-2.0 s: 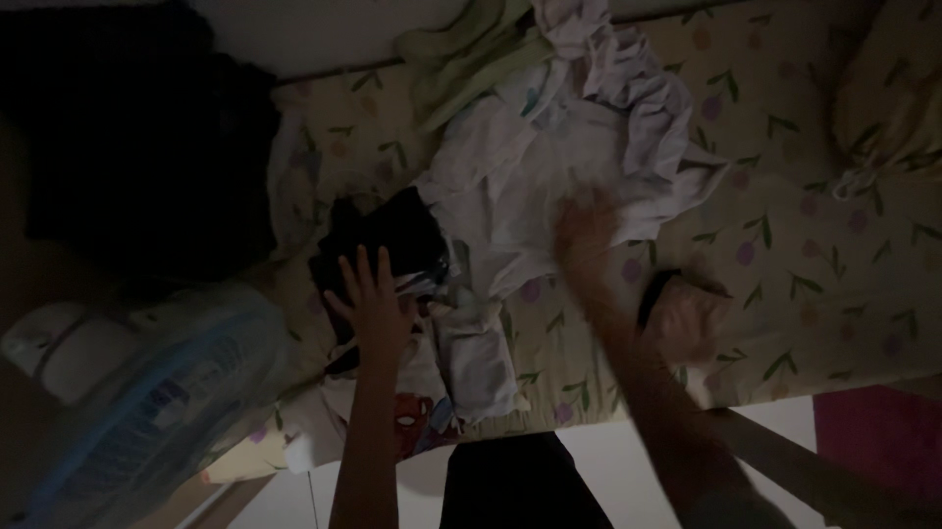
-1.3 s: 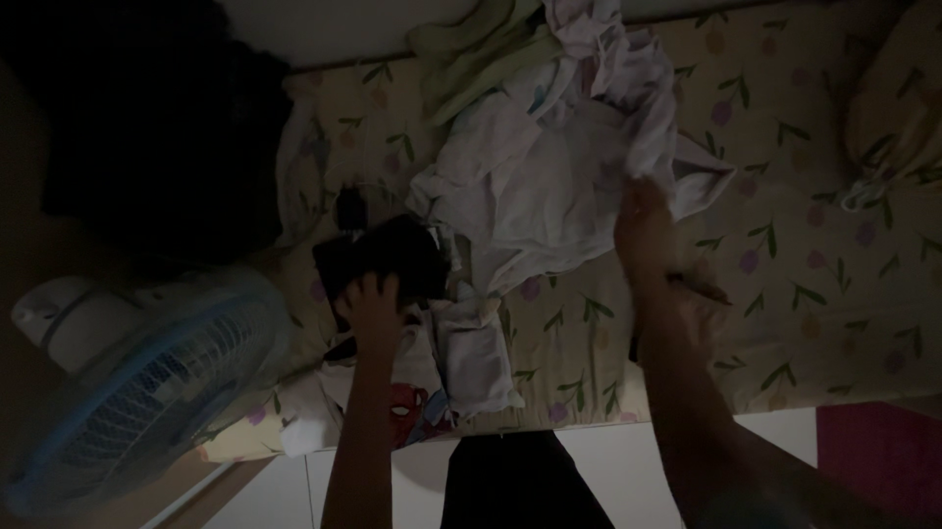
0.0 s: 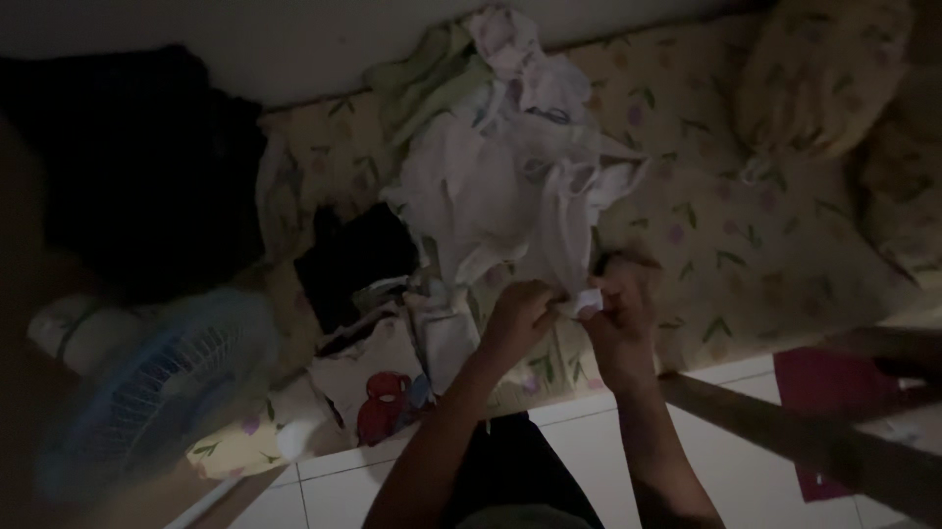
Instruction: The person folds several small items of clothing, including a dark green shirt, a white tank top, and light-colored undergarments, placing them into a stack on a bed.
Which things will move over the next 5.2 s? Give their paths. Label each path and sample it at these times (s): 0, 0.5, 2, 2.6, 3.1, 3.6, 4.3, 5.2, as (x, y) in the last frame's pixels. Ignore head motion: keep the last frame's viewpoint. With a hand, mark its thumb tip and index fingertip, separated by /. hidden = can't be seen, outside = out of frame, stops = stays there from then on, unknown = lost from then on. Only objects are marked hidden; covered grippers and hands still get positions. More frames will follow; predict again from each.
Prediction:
white tank top: (567, 235) (598, 382) (581, 363) (568, 379) (571, 372) (571, 297) (596, 311) (538, 326)
left hand: (563, 308)/(563, 296) (605, 356)/(602, 344) (494, 335)/(495, 312) (529, 376)/(523, 340) (520, 372)/(515, 360) (483, 327)/(483, 318) (448, 308)/(466, 285) (439, 386)/(439, 384)
right hand: (587, 312)/(587, 286) (627, 349)/(634, 326) (653, 346)/(620, 336) (581, 349)/(566, 327) (623, 362)/(613, 347) (665, 316)/(658, 313) (724, 297)/(725, 297) (633, 382)/(634, 367)

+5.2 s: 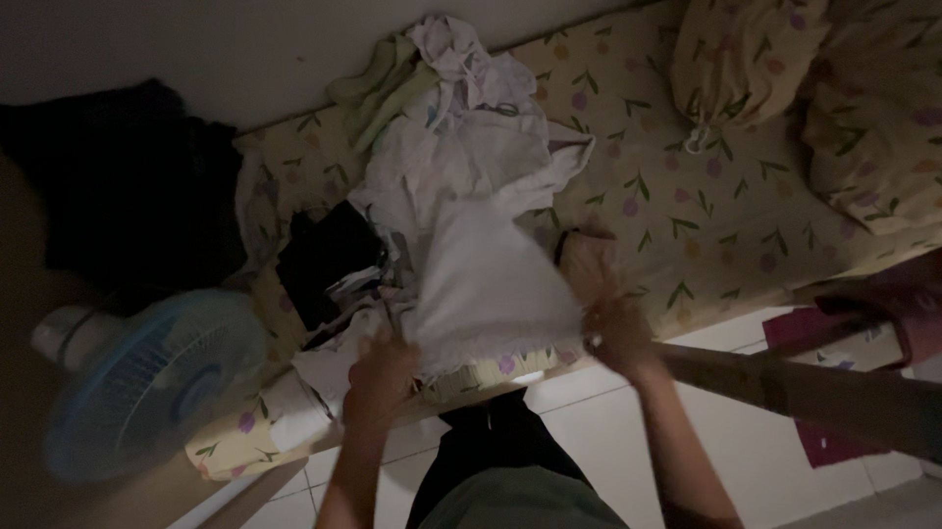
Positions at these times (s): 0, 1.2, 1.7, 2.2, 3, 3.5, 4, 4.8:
white tank top: (489, 294) (476, 338) (477, 334) (477, 331) (482, 336) (483, 342) (488, 337) (498, 339)
left hand: (406, 365)/(406, 363) (494, 365)/(509, 337) (499, 360)/(512, 331) (483, 331)/(482, 315) (466, 309)/(465, 306) (420, 320)/(414, 317) (431, 361)/(428, 363) (446, 357)/(444, 351)
right hand: (592, 343)/(591, 329) (507, 279)/(494, 256) (496, 259)/(490, 249) (490, 249)/(492, 247) (485, 291)/(480, 294) (540, 285)/(547, 282) (538, 334)/(546, 337) (559, 333)/(552, 347)

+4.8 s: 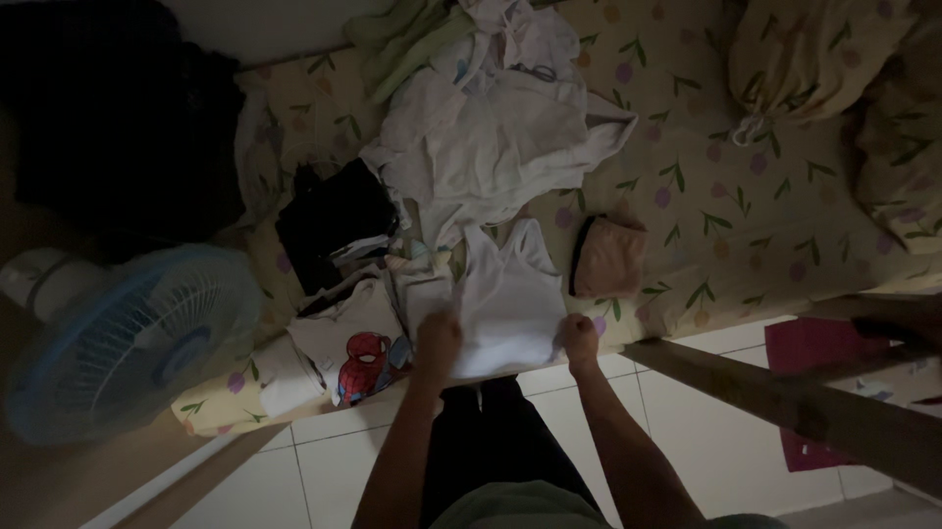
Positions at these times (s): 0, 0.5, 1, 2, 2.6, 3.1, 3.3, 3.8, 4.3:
white tank top: (508, 309) (512, 309) (510, 310) (510, 255) (513, 258) (505, 265) (508, 222) (487, 288) (507, 241)
left hand: (452, 321)/(450, 315) (461, 330)/(454, 332) (454, 335)/(450, 337) (390, 246)/(394, 234) (403, 244)/(404, 231) (405, 233)/(401, 223) (387, 226)/(389, 215) (408, 312)/(410, 308) (408, 247)/(411, 242)
right hand: (571, 310)/(562, 322) (568, 316)/(562, 316) (574, 315)/(565, 325) (627, 249)/(616, 243) (627, 250)/(613, 240) (617, 254)/(622, 234) (624, 246)/(629, 229) (567, 323)/(569, 310) (611, 256)/(619, 252)

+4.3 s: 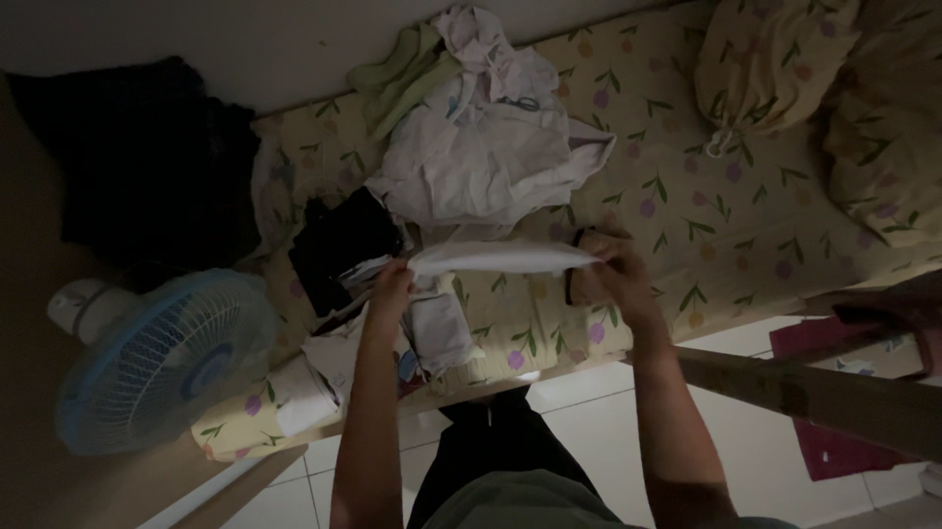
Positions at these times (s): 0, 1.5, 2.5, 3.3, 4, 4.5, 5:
white tank top: (500, 259) (488, 315) (482, 316) (482, 318) (485, 321) (488, 325) (488, 304)
left hand: (409, 271)/(411, 267) (427, 347)/(422, 347) (435, 370)/(436, 358) (429, 376)/(432, 370) (425, 355)/(417, 368) (423, 354)/(417, 363) (418, 310)/(410, 332)
right hand: (599, 265)/(605, 261) (546, 346)/(555, 332) (448, 344)/(445, 339) (437, 363)/(448, 347) (427, 323)/(428, 301) (539, 355)/(554, 357) (572, 309)/(576, 300)

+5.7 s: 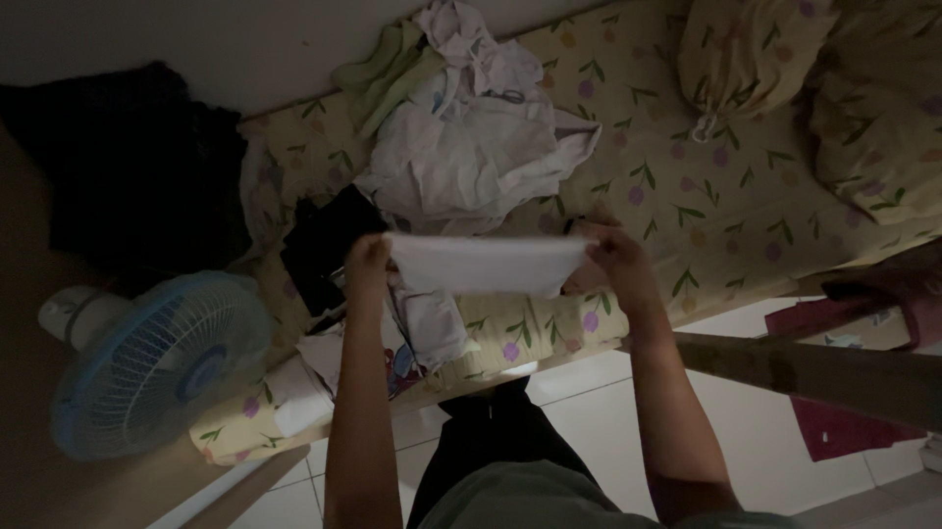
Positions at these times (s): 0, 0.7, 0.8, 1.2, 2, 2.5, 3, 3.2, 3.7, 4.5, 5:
white tank top: (486, 264) (481, 302) (482, 305) (476, 300) (491, 280) (510, 261) (515, 311) (518, 320) (512, 304) (502, 321) (362, 411)
left hand: (386, 233)/(389, 241) (416, 331)/(413, 343) (420, 329)/(415, 338) (450, 305)/(444, 301) (460, 292)/(450, 275) (460, 263)/(465, 253) (490, 348)/(494, 346) (490, 358)/(498, 348) (491, 317)/(480, 314) (504, 338)/(491, 332) (365, 418)/(354, 403)
right hand: (593, 247)/(590, 239) (562, 340)/(556, 331) (556, 347)/(551, 340) (509, 305)/(496, 294) (525, 266)/(528, 251) (552, 264)/(557, 245) (557, 356)/(552, 337) (556, 357)/(540, 336) (541, 286)/(543, 279) (512, 337)/(511, 328) (358, 389)/(378, 386)

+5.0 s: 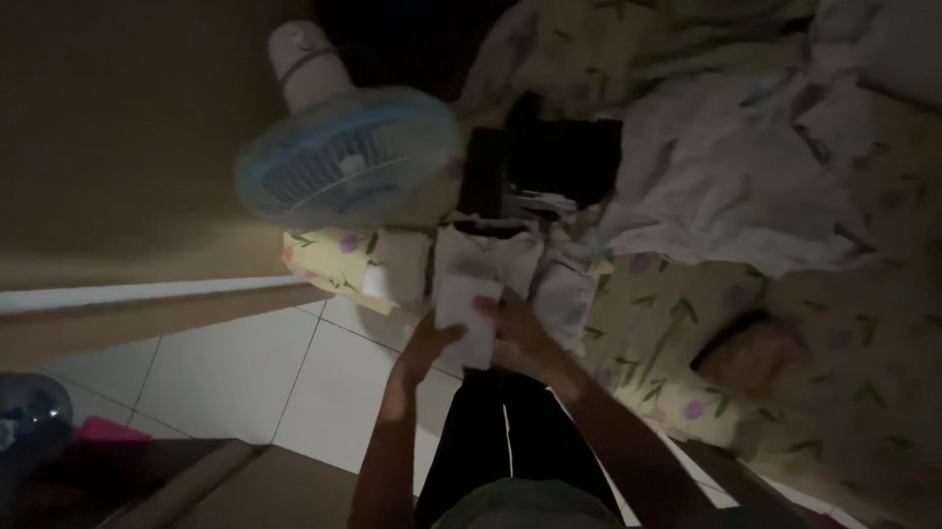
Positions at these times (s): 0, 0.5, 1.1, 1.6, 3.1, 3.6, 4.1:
white tank top: (467, 320) (551, 306) (551, 290) (554, 305) stops
pale pink undergarment: (839, 44) (839, 44) (839, 44) (839, 44) (759, 193) (736, 323) (729, 340)
left hand: (465, 327)/(458, 305) (534, 327)/(517, 304) (544, 345)/(548, 316) (538, 342)/(559, 303) (671, 258)/(666, 219) (696, 302)/(670, 309) (656, 320)/(672, 310)
right hand: (475, 300)/(484, 309) (571, 293)/(571, 289) (554, 292)/(586, 272) (658, 260)/(681, 255) (742, 240)/(745, 245) (753, 352)/(777, 327) (734, 390)/(778, 366)

